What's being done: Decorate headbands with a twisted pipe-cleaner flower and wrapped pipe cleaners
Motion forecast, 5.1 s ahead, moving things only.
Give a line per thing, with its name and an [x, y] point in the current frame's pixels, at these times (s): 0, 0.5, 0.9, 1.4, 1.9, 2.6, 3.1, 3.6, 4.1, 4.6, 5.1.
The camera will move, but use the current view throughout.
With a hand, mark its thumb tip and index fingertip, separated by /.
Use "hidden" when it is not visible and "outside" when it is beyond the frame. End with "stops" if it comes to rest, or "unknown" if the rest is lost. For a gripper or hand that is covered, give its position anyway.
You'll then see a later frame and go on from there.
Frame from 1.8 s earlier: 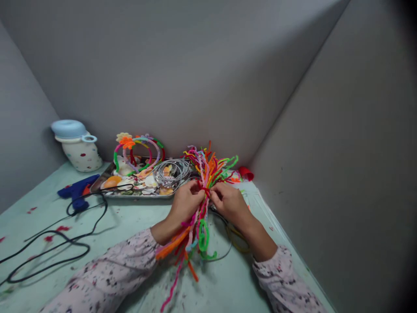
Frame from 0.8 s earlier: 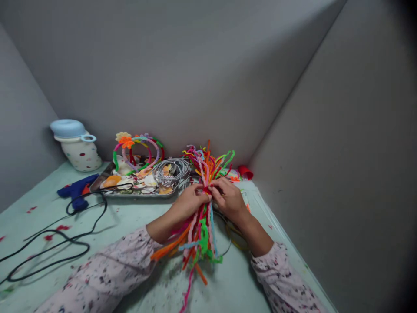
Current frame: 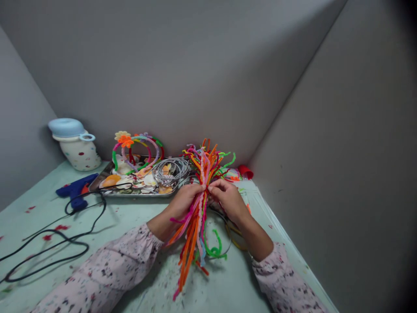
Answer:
tied bundle of pipe cleaners: [205, 190] [205, 188] [208, 192] [206, 194] [208, 194] [211, 192] [211, 192] [209, 183] [194, 195] [183, 191] [178, 191]
left hand: [207, 188]/[208, 193] [205, 186]/[207, 192] [210, 190]/[212, 194] [207, 190]/[207, 195] [211, 192]/[212, 194] [212, 190]/[213, 195] [214, 190]/[217, 193] [210, 182]/[212, 182] [194, 168]/[194, 169] [175, 152]/[174, 160] [161, 145]/[161, 154]
right hand: [210, 188]/[210, 189] [214, 188]/[208, 190] [214, 191]/[214, 195] [212, 193]/[208, 193] [212, 193]/[213, 197] [216, 192]/[218, 196] [217, 190]/[220, 198] [214, 185]/[213, 186] [201, 219]/[201, 215] [189, 224]/[190, 221] [192, 229]/[195, 227]

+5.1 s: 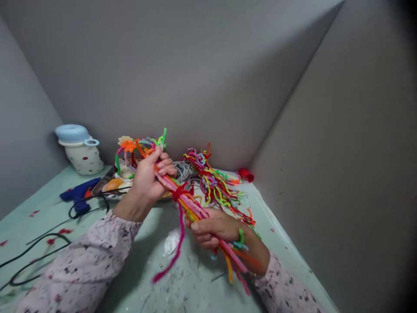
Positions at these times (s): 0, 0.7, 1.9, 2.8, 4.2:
tied bundle of pipe cleaners: [179, 193] [201, 175] [256, 198] [272, 222] [272, 222]
tangled bunch of loose pipe cleaners: [214, 183] [214, 183] [214, 183] [201, 182] [204, 182]
left hand: [163, 149]/[163, 158] [160, 144]/[172, 152] [200, 183]/[199, 185] unknown
right hand: [192, 231]/[195, 229] [230, 209]/[228, 207] [242, 176]/[241, 173] [210, 190]/[206, 190] [221, 182]/[225, 190]

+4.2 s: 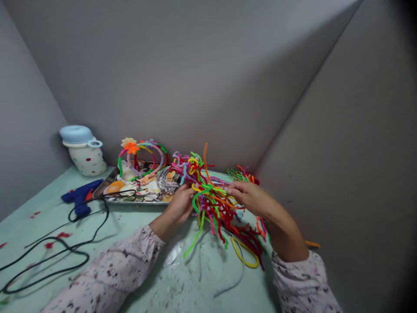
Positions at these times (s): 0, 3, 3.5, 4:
tangled bunch of loose pipe cleaners: [212, 193] [250, 172] [259, 199] [252, 205]
left hand: [203, 188]/[201, 184] [245, 147]/[244, 148] unknown
right hand: [227, 191]/[232, 199] [283, 176]/[277, 183] [282, 181]/[279, 189] [248, 188]/[242, 186]

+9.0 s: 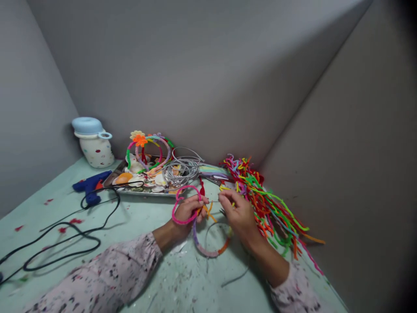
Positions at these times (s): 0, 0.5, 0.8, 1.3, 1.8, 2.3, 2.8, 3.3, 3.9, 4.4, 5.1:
looped pink pipe cleaner: [186, 205] [193, 211] [212, 220] [224, 239] stops
partly wrapped headband: [212, 231] [216, 208] [231, 200] [216, 203] [220, 201] [221, 201] [220, 206] stops
left hand: [205, 202]/[207, 202] [206, 195]/[209, 193] [207, 204]/[213, 198] [207, 199]/[208, 205] [212, 206]/[213, 211] [213, 211]/[216, 202] [217, 215]/[217, 211] [221, 223]/[218, 224] [218, 220]/[217, 224] stops
right hand: [222, 196]/[219, 196] [218, 224]/[214, 220] [245, 210]/[241, 204] [225, 221]/[220, 215] [223, 220]/[216, 217] [225, 218]/[219, 216] [226, 219]/[223, 216] [227, 224]/[225, 224] stops

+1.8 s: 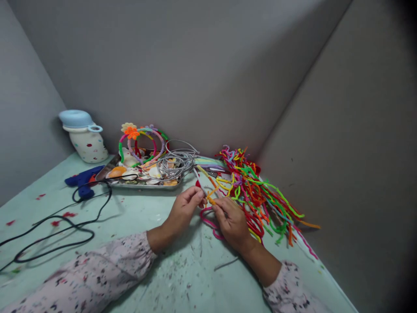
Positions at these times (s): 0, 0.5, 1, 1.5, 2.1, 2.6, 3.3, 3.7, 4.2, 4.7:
left hand: [203, 194]/[205, 199] [204, 198]/[208, 190] [209, 203]/[209, 199] [213, 210]/[210, 212] [210, 207]/[209, 212] [210, 207]/[208, 212] [210, 209]/[210, 211] [210, 209]/[210, 212] [210, 208]/[210, 207] [212, 207]/[213, 208]
right hand: [215, 207]/[209, 204] [217, 205]/[211, 203] [218, 206]/[215, 203] [219, 211]/[216, 211] stops

